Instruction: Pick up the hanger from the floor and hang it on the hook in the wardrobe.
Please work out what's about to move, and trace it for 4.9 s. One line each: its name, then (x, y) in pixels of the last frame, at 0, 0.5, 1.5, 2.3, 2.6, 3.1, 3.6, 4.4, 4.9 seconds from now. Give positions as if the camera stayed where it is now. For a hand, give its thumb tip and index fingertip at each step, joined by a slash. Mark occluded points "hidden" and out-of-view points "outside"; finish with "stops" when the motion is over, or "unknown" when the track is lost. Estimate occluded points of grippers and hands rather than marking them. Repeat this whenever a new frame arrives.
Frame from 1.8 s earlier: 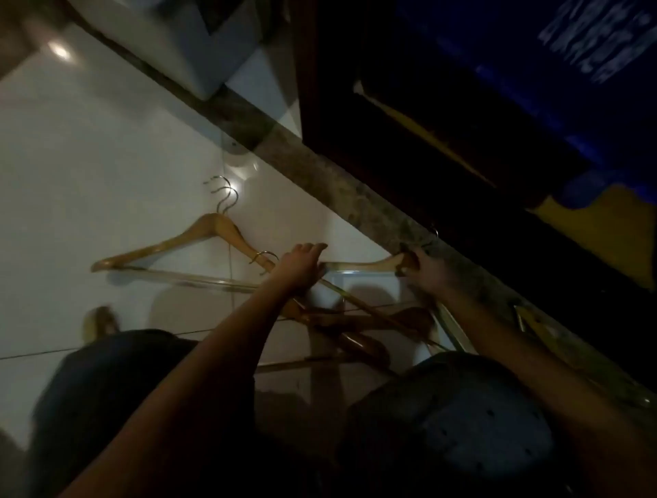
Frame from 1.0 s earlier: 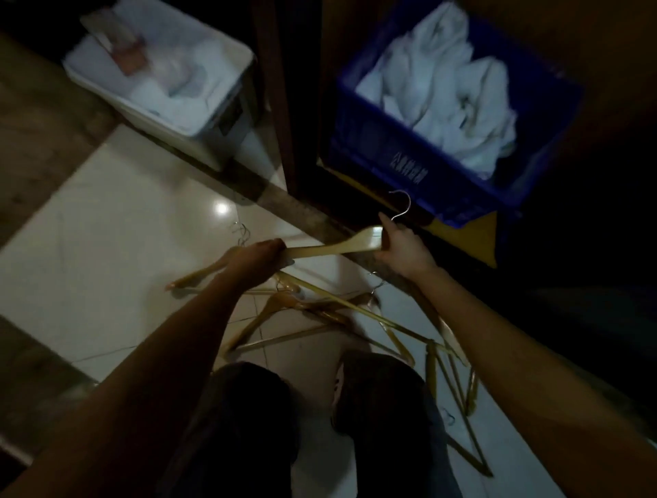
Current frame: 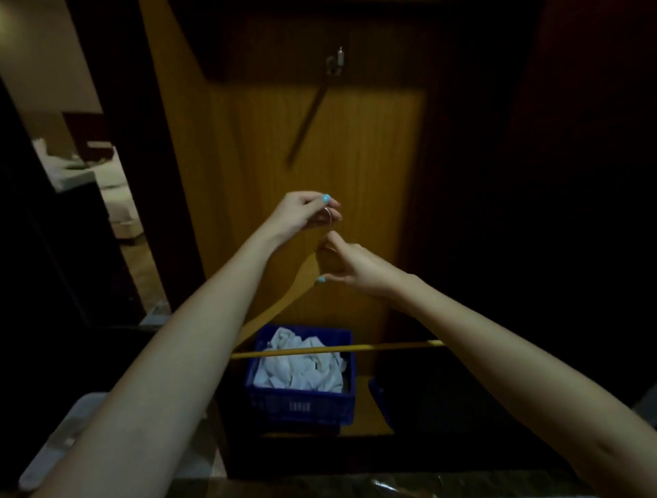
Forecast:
light wooden hanger: (313, 272) (341, 210) (338, 88) (335, 98) stops
left hand: (329, 200)/(339, 206) (336, 152)/(344, 154) (304, 109)/(302, 106) (303, 125)/(300, 119) (303, 124)/(296, 110) (279, 248)/(279, 240) outside outside outside
right hand: (321, 275)/(319, 247) (349, 214)/(362, 211) (346, 85)/(351, 76) (341, 102)/(345, 89) (345, 109)/(352, 89) (324, 254)/(322, 243) outside outside outside

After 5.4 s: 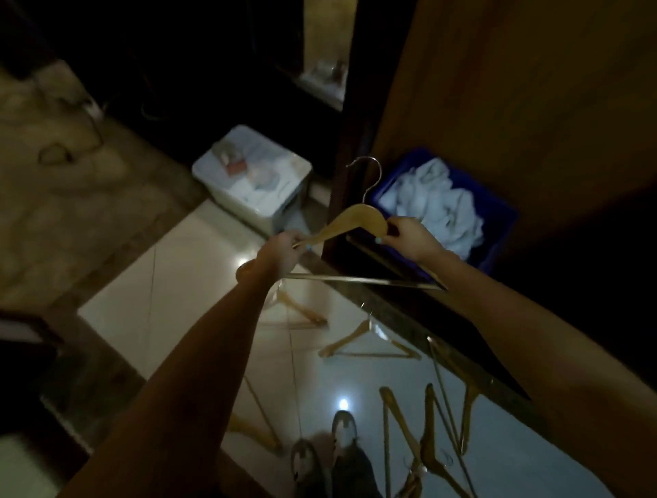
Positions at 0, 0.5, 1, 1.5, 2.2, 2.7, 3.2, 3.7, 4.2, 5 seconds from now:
thick wooden hanger: (359, 220) outside hidden hidden outside outside hidden hidden hidden hidden
pale wood-grain hanger: (370, 328) (370, 328) (370, 328) (370, 328) (370, 328) (370, 328) (370, 328) (370, 328) (370, 315) (423, 285)
left hand: (308, 245)/(306, 244) outside/(626, 8) outside outside outside outside (528, 152)/(534, 138) (368, 328)/(367, 323) (350, 343)/(345, 338) (357, 303)/(359, 293)
right hand: (378, 242)/(388, 238) outside unknown

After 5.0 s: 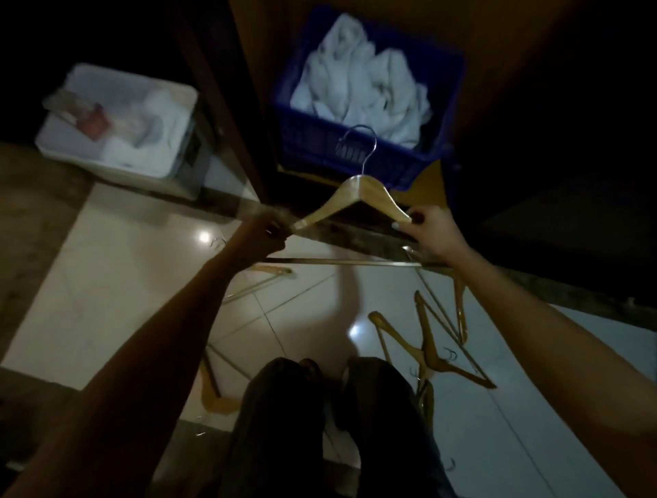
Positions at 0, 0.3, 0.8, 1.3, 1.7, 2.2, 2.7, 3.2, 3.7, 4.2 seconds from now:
pale wood-grain hanger: (360, 192) outside hidden hidden hidden hidden hidden hidden hidden hidden
left hand: (284, 247)/(284, 234) (243, 32)/outside unknown
right hand: (393, 226)/(404, 228) (577, 12)/(593, 68) unknown

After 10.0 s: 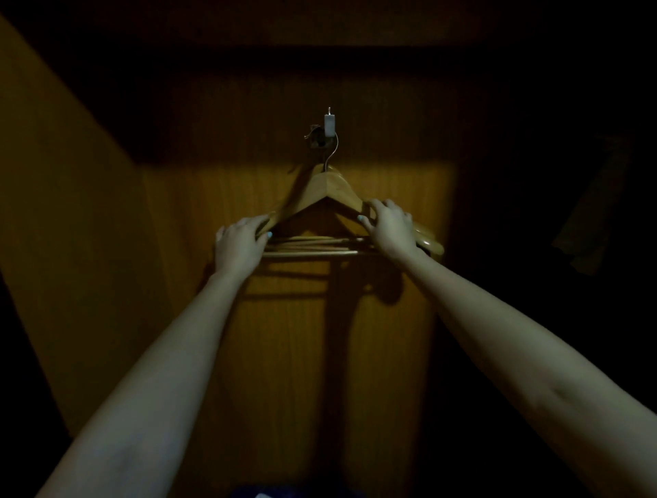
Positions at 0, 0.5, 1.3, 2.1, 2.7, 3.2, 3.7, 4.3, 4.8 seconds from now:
broad light wooden hanger: hidden hidden hidden hidden hidden outside outside (374, 218) (334, 174)
left hand: (266, 232)/(266, 215) (260, 305)/(260, 279) unknown
right hand: (362, 216)/(366, 203) (347, 277)/(349, 255) outside unknown

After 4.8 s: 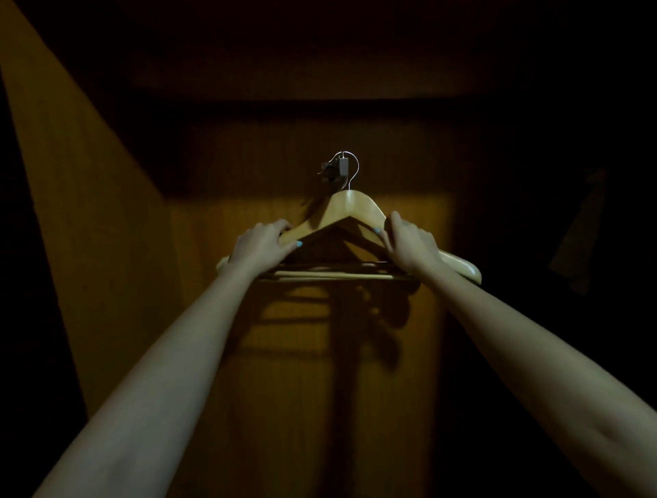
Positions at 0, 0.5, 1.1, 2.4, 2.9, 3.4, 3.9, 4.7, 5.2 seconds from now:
broad light wooden hanger: (349, 207) (338, 217) (345, 222) hidden hidden hidden hidden (340, 221) (340, 221)
orange-brown wooden hanger: outside outside outside outside outside outside outside (382, 226) (342, 201)
left hand: (297, 240)/(291, 225) (294, 251)/(287, 234) (312, 272)/(306, 254) unknown
right hand: (380, 228)/(391, 226) (370, 236)/(378, 231) (397, 266)/(401, 244) outside outside outside outside (472, 285)/(483, 289) (406, 238)/(421, 233)

